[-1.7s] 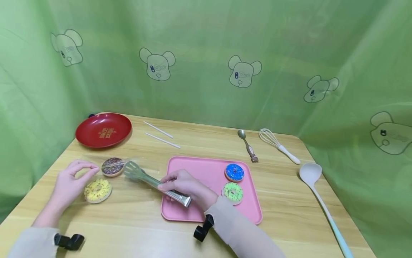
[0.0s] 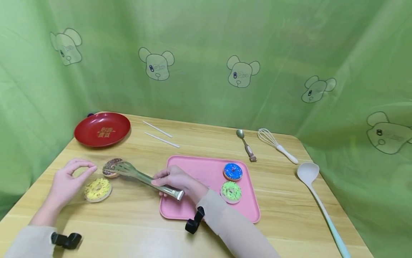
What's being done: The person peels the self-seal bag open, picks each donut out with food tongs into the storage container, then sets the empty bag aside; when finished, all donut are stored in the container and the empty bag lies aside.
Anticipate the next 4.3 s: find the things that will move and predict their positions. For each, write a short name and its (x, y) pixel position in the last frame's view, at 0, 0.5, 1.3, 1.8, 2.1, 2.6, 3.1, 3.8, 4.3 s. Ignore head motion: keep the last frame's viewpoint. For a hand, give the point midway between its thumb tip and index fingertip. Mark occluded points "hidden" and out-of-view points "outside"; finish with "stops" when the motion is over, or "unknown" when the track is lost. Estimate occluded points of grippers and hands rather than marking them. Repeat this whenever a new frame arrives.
metal food tongs: (148, 180) (162, 186) (192, 193) (219, 194) (224, 195) (224, 197) (230, 202) (206, 191) (175, 188)
chocolate sprinkled donut: (113, 168) (123, 170) (155, 170) (186, 167) (192, 168) stops
right hand: (163, 181) (177, 186) (208, 194) (234, 196) (238, 197) (237, 198) (244, 202) (220, 193) (189, 190)

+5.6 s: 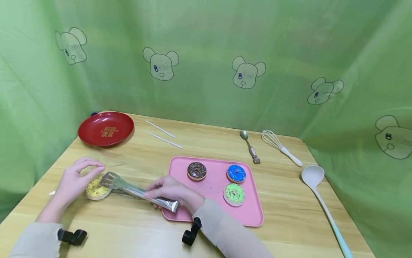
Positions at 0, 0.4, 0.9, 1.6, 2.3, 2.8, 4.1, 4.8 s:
metal food tongs: (138, 191) (139, 192) (148, 191) (172, 193) (202, 198) (222, 213) (223, 220) (256, 207)
yellow sprinkled donut: (99, 188) (99, 185) (108, 182) (130, 178) (162, 175) (181, 186) (180, 197) (180, 197)
right hand: (156, 193) (155, 193) (165, 193) (188, 195) (217, 200) (236, 213) (238, 222) (270, 211)

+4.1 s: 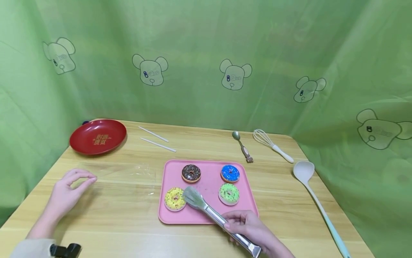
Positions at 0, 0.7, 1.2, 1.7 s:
metal food tongs: (219, 219) (250, 204) (281, 194) (287, 194)
right hand: (233, 220) (264, 207) (292, 197) (298, 197)

